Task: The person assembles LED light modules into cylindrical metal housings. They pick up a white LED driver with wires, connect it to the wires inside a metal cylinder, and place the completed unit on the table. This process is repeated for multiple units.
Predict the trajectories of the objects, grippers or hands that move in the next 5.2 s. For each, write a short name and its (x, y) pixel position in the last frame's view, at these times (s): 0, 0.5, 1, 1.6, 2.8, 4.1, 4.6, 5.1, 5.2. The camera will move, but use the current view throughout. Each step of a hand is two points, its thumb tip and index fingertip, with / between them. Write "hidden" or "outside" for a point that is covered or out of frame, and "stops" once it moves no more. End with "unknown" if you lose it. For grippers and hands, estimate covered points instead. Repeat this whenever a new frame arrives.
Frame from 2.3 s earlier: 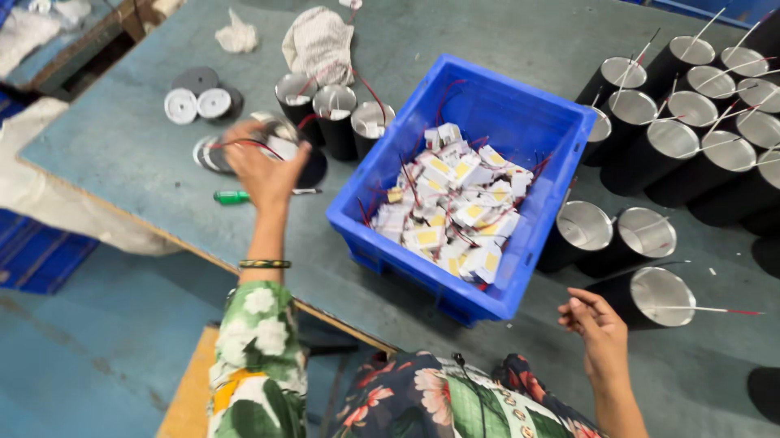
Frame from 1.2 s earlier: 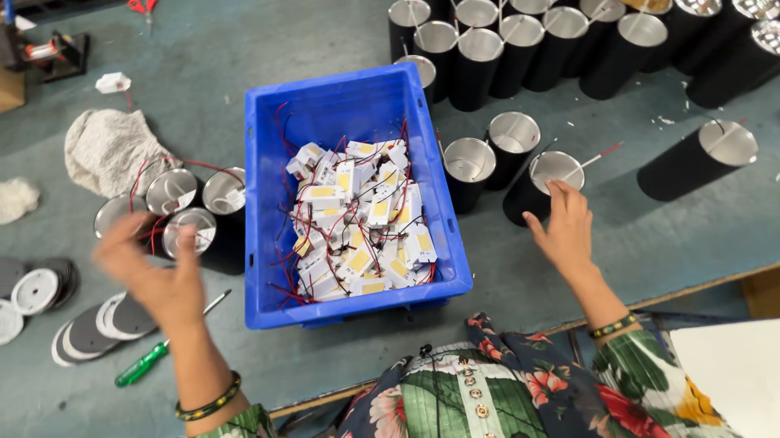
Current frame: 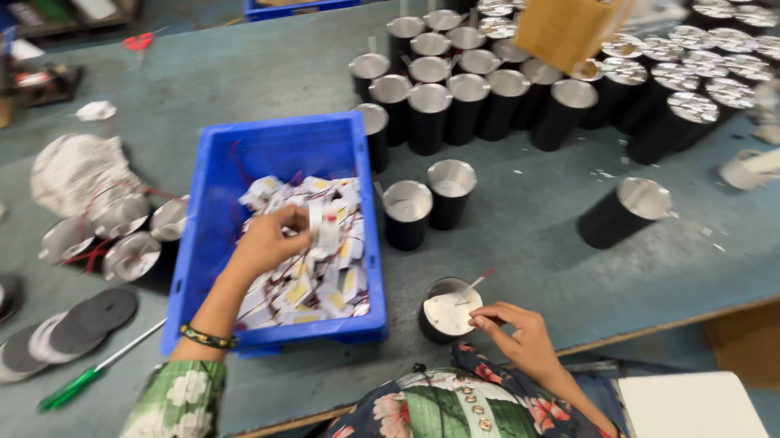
white LED driver with wires: (319, 226) (428, 256) (463, 276) (534, 281) (540, 290) (514, 302) (509, 301) (522, 293) (519, 292)
left hand: (315, 240)/(312, 223) (422, 279)/(411, 254) (474, 300)/(463, 284) (451, 306)/(452, 278) (489, 321)/(485, 313) (486, 322)/(480, 318) (488, 323)/(479, 318) (472, 334)/(464, 306) (458, 341)/(447, 316)
right hand: (477, 323)/(472, 316) (445, 308)/(436, 272) (516, 287)/(513, 253) (541, 297)/(522, 282) (529, 313)/(530, 286) (505, 326)/(509, 296) (502, 322)/(506, 294) (515, 315)/(513, 293) (515, 312)/(511, 292)

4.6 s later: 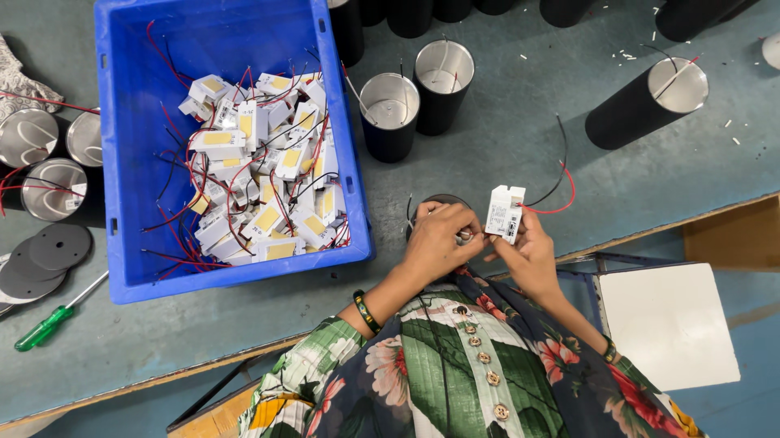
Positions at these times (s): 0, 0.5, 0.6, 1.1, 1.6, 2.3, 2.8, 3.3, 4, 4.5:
white LED driver with wires: (505, 213) (519, 204) (517, 203) (514, 201) (502, 203) (496, 204) (495, 204) (496, 193) (477, 182) (471, 182)
left hand: (482, 239)/(473, 234) (467, 254)/(458, 226) (451, 261)/(439, 236) (427, 228)/(423, 218) (464, 223)/(466, 215) (468, 231)/(462, 214) (473, 230)/(464, 213) (477, 226)/(466, 205) (459, 207)/(460, 193) (456, 209)/(453, 201)
right hand: (496, 236)/(502, 205) (510, 227)/(510, 204) (510, 225)/(508, 203) (510, 228)/(504, 203) (497, 227)/(493, 206) (493, 227)/(491, 199) (494, 228)/(497, 196) (500, 216)/(495, 184) (487, 184)/(466, 163) (475, 187)/(461, 169)

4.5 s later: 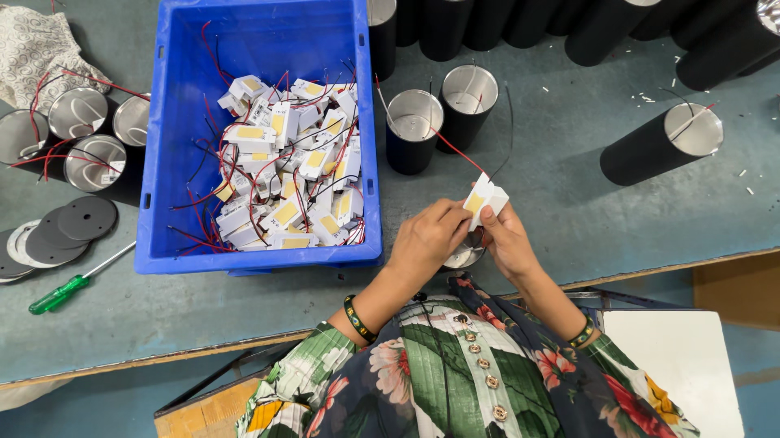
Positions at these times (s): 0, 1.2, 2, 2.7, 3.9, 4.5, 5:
white LED driver with wires: (484, 201) (485, 199) (485, 201) (483, 199) (488, 206) (455, 211) (480, 189)
left hand: (468, 224)/(466, 216) (470, 219)/(465, 206) (468, 219)/(465, 208) (469, 215)/(462, 209) (270, 191)/(261, 186) (423, 257)/(416, 226) (460, 254)/(452, 228)
right hand: (487, 206)/(475, 188) (487, 208)/(483, 191) (483, 209)/(482, 193) (481, 207)/(479, 193) (502, 214)/(484, 190) (481, 227)/(457, 200) (484, 204)/(493, 175)

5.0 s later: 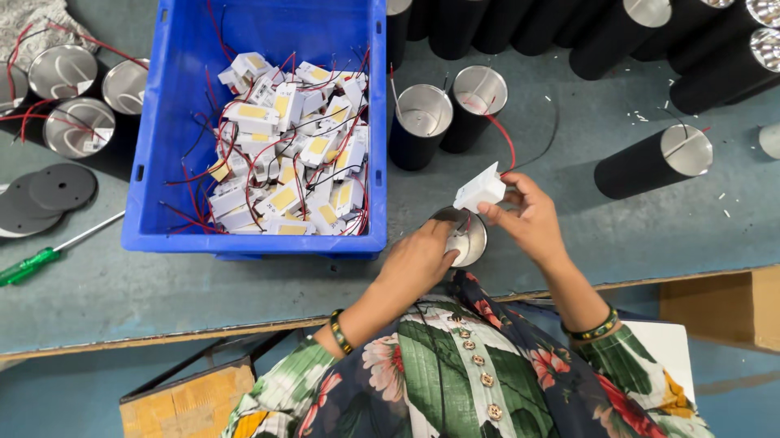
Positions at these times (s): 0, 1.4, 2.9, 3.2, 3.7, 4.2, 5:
black metal cylinder housing: (457, 238) (451, 241) (439, 235) (445, 237) (444, 239) (440, 248) (423, 263)
white LED driver with wires: (480, 191) (449, 233) (432, 234) (435, 236) (452, 231) (444, 235) hidden
left hand: (456, 253)/(450, 227) (435, 254)/(432, 240) (435, 261)/(430, 245) (435, 265)/(425, 236) (438, 293)/(447, 256) (427, 275)/(437, 250) (428, 315)/(425, 312)
right hand: (484, 206)/(494, 178) (441, 243)/(465, 226) (438, 251)/(443, 251) (433, 255)/(445, 250) (450, 249)/(454, 194) (442, 256)/(447, 210) (423, 246)/(421, 235)

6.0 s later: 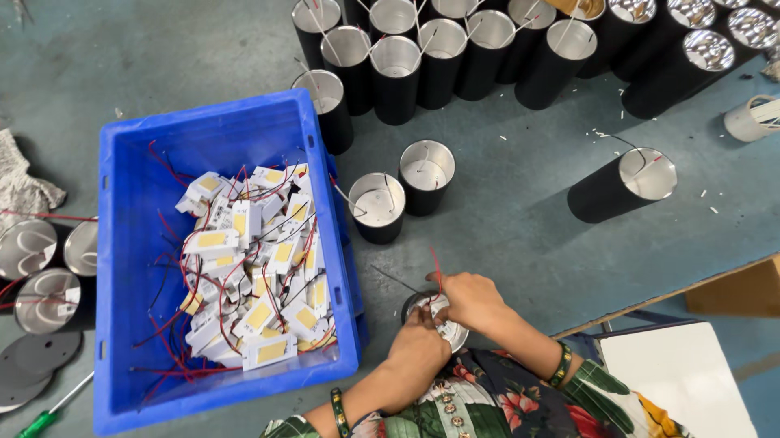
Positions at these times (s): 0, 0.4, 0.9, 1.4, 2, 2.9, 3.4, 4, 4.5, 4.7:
black metal cylinder housing: (434, 321) (434, 330) (432, 312) (442, 316) (431, 307) (436, 310) (435, 306) (435, 308) (452, 309) (466, 336)
white LED driver with wires: (436, 307) (435, 316) (436, 308) (438, 329) (438, 329) (438, 329) (438, 329) (438, 329) (452, 337) (446, 386)
left hand: (425, 359)/(429, 330) (438, 376)/(434, 358) (430, 344)/(428, 321) (456, 340)/(431, 270) (445, 340)/(406, 281) (455, 345)/(436, 283) (448, 345)/(452, 309) (457, 348)/(445, 299) (466, 345)/(454, 289) (481, 383)/(453, 310)
right hand: (439, 323)/(431, 277) (439, 322)/(430, 301) (432, 312)/(424, 267) (483, 285)/(477, 273) (467, 292)/(461, 284) (444, 292)/(440, 284) (450, 360)/(447, 348) (490, 342)/(491, 333) (511, 326)/(511, 321) (547, 282)/(546, 284)

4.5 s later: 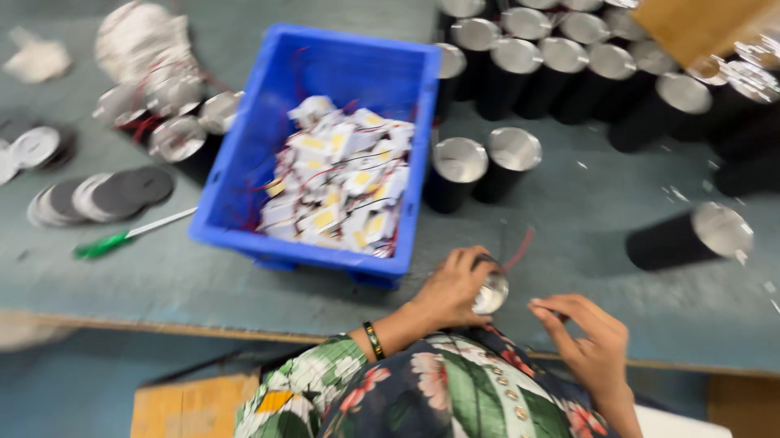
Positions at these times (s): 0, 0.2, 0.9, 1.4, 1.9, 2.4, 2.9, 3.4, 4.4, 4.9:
black metal cylinder housing: (484, 288) (499, 296) (69, 272) (176, 255) (193, 191) (184, 196) stops
white LED driver with wires: (485, 296) (485, 301) (75, 281) (171, 256) (200, 205) (192, 211) (192, 211) (192, 211) hidden hidden
black metal cylinder housing: (507, 163) (507, 163) (507, 163) (507, 163) (507, 163) (507, 163) (507, 173) (500, 271) (509, 266) (509, 266)
white LED driver with wires: hidden hidden hidden hidden hidden hidden hidden (392, 185) (363, 168) (323, 200)
left hand: (486, 323)/(495, 268) (502, 337)/(502, 261) (129, 256)/(7, 268) (197, 251)/(142, 230) (209, 198)/(177, 175) (166, 226)/(119, 212) (362, 228)/(360, 209) (371, 214)/(393, 183) (355, 191)/(372, 147) (341, 246)/(362, 163)
right hand: (542, 309)/(544, 303) (590, 282)/(588, 285) (535, 250)/(535, 247) (500, 336)/(492, 314) outside (515, 186)/(537, 154) (494, 191)/(516, 181) (498, 306)/(515, 292) unknown

